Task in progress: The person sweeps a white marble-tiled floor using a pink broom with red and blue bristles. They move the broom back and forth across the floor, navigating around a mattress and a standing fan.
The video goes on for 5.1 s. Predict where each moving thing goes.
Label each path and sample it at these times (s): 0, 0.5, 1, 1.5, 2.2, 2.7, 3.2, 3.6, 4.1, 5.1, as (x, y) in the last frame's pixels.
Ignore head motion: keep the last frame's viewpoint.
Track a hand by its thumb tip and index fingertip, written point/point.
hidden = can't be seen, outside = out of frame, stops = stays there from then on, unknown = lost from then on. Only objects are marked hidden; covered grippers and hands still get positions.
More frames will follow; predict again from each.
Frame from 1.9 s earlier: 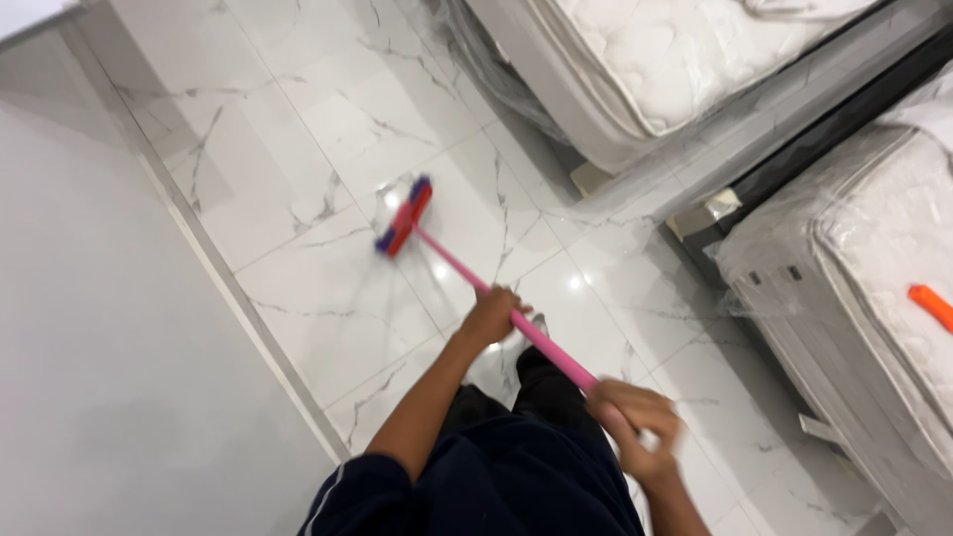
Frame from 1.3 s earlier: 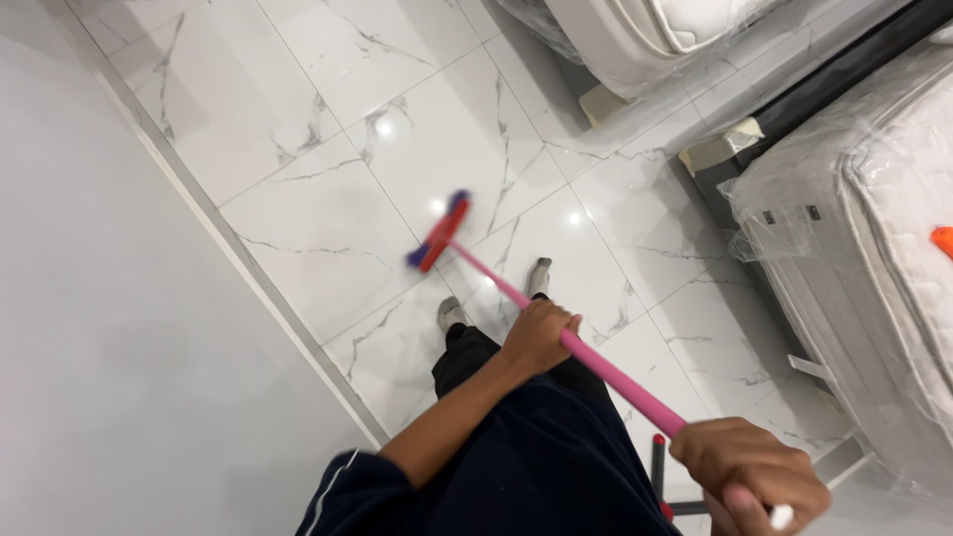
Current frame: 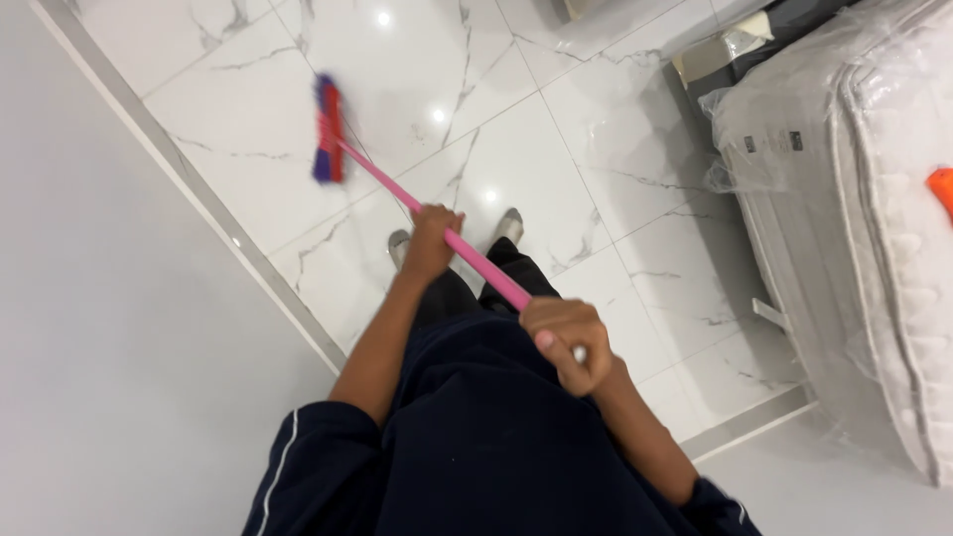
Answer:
pink broom with red and blue bristles: (408, 201) (388, 197) (393, 188) (236, 272) (316, 224) (381, 165) (254, 232) (258, 276) (364, 228) (414, 256)
left hand: (466, 211)/(453, 228) (480, 242)/(457, 253) (468, 243)/(451, 250) (351, 275)/(348, 283) (436, 231)/(423, 249) (472, 209)/(463, 217) (395, 268)/(383, 287) (354, 256)/(350, 273) (464, 242)/(449, 260) (492, 311)/(475, 313)
right hand: (556, 331)/(574, 362) (511, 456)/(528, 472) (459, 397)/(435, 426) (328, 410)/(378, 425) (331, 432)/(390, 467) (399, 348)/(401, 379) outside (307, 329)/(354, 372) (395, 394)/(423, 438) (454, 496)/(447, 532)

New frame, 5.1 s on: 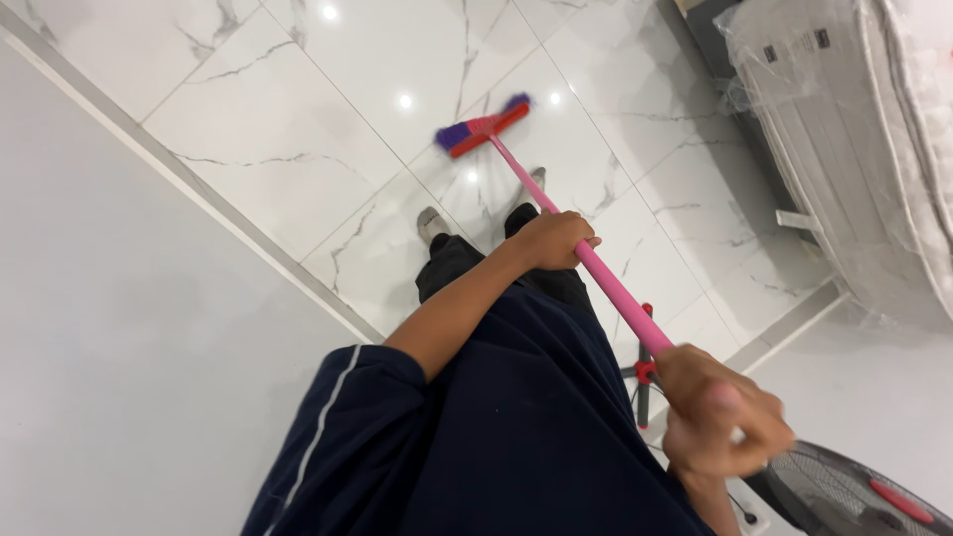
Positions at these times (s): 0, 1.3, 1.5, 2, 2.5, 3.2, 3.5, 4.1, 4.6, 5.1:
pink broom with red and blue bristles: (542, 199) (641, 219) (631, 170) (651, 214) (631, 230) (624, 273) (581, 284) (667, 203) (794, 123) (793, 151)
left hand: (594, 249)/(575, 255) (643, 252)/(628, 264) (640, 204)/(622, 213) (670, 255)/(643, 266) (660, 285)/(627, 271) (658, 328)/(613, 312) (636, 339)/(588, 330) (697, 226)/(661, 240) (798, 154)/(762, 177) (794, 173)/(767, 201)
right hand: (724, 369)/(703, 411) (899, 435)/(865, 442) (804, 360)/(780, 363) (857, 421)/(819, 422) (692, 371)/(673, 384) (624, 453)/(627, 458) (723, 508)/(704, 488) (822, 368)/(803, 365) outside outside

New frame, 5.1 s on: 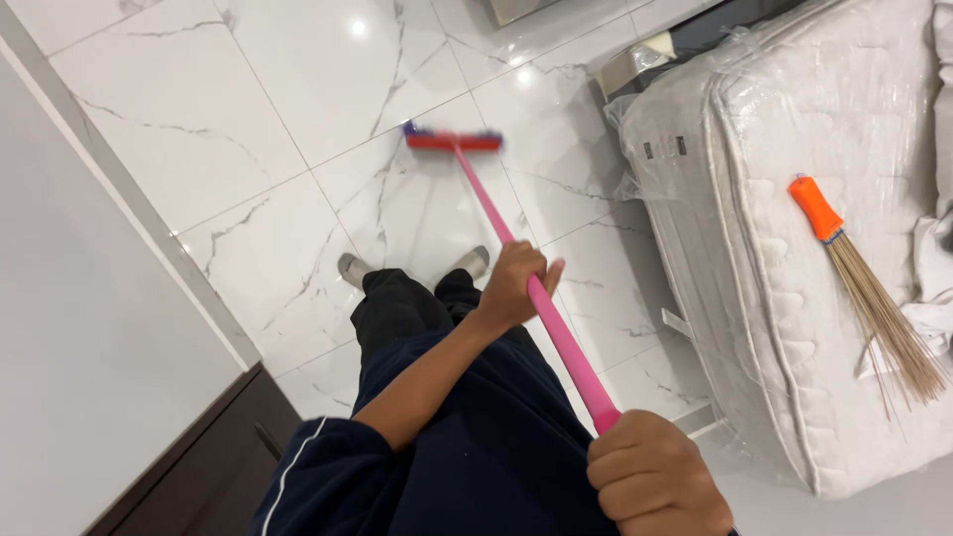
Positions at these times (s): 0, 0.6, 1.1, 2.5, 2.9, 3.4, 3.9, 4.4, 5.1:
pink broom with red and blue bristles: (503, 232) (435, 73) (404, 177) (570, 266) (466, 202) (356, 140) (443, 82) (613, 46) (510, 71)
left hand: (563, 264)/(533, 286) (482, 132)/(463, 126) (465, 276)/(420, 262) (566, 328)/(541, 322) (499, 274)/(472, 278) (431, 225)/(405, 227) (493, 168)/(466, 170) (607, 166)/(575, 165) (545, 172)/(503, 171)
right hand: (603, 526)/(653, 499) (464, 222)/(484, 255) (421, 376)/(399, 434) (596, 454)/(570, 477) (423, 453)/(438, 472) (354, 356)/(374, 406) (450, 192)/(434, 244) (846, 224)/(779, 259) (659, 198)/(649, 250)

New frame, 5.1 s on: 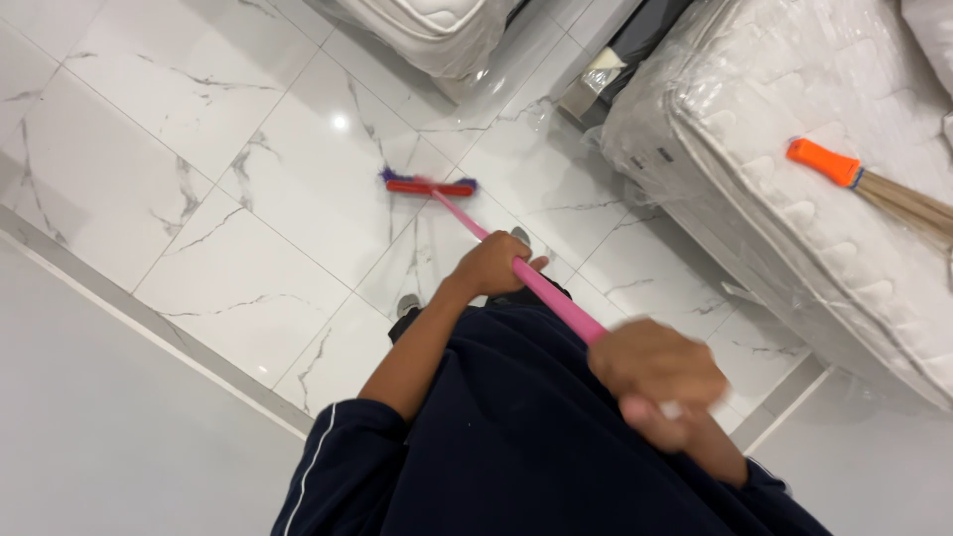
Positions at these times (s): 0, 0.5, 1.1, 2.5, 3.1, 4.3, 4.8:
pink broom with red and blue bristles: (479, 232) (385, 319) (362, 354) (340, 371) (387, 459) (352, 472) (379, 416)
left hand: (544, 262)/(509, 274) (470, 333)/(441, 343) (433, 347)/(411, 359) (429, 359)/(403, 372) outside unknown
right hand: (625, 380)/(639, 397) (445, 478)/(465, 511) outside outside outside (433, 523)/(473, 512) (449, 408)/(493, 407)

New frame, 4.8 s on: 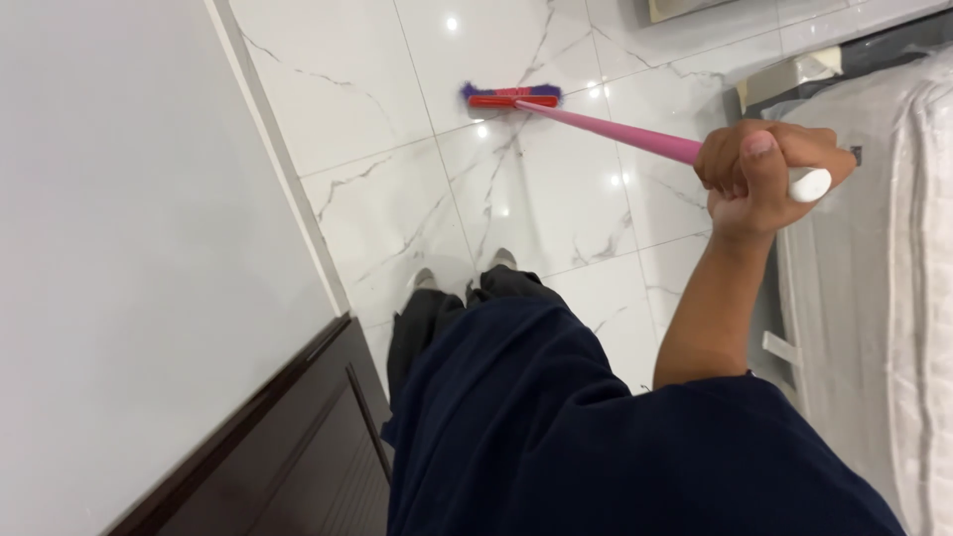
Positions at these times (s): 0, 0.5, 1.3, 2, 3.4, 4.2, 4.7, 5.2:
pink broom with red and blue bristles: (610, 131) (639, 62) (500, 73) (539, 46) (592, 195) (458, 150) (447, 162) (424, 133)
right hand: (762, 127)/(753, 183) (740, 78)/(719, 134) (472, 139)/(474, 200) (486, 118)/(480, 149) (525, 281)/(514, 308) (358, 201)/(345, 225) (354, 222)/(340, 248) (246, 217)/(257, 264)

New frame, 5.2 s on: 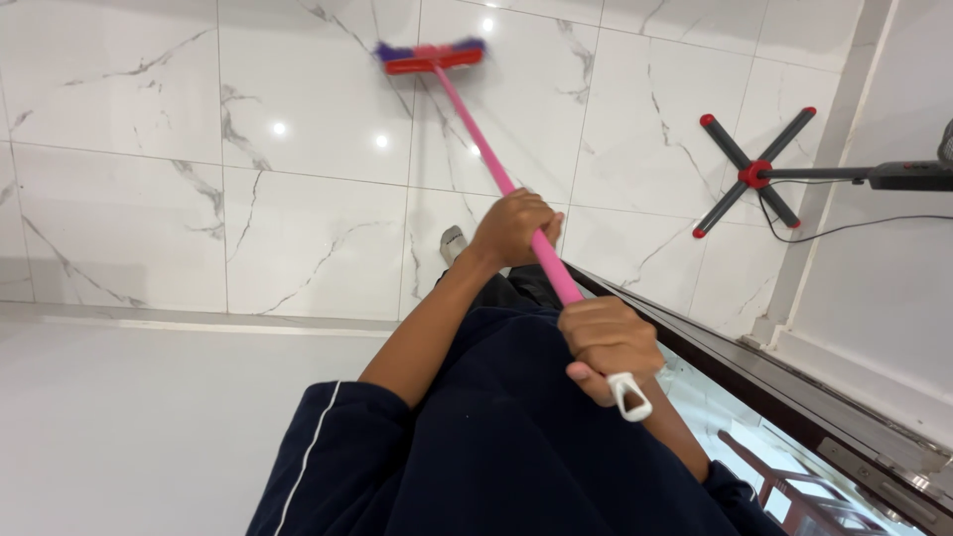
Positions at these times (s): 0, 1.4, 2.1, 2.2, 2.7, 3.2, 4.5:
pink broom with red and blue bristles: (502, 179) (597, 210) (563, 242) (573, 240) (562, 188) (628, 185) (614, 172)
left hand: (560, 219)/(535, 237) (644, 241)/(621, 256) (612, 246)/(590, 265) (629, 254)/(605, 275) (604, 207)/(584, 225) (654, 218)/(629, 231) (649, 207)/(625, 224)
right hand: (570, 343)/(596, 355) (707, 319)/(734, 338) (686, 345)/(722, 344) (716, 369)/(753, 365) (664, 303)/(693, 316) (759, 290)/(782, 308) (777, 305)/(789, 314)

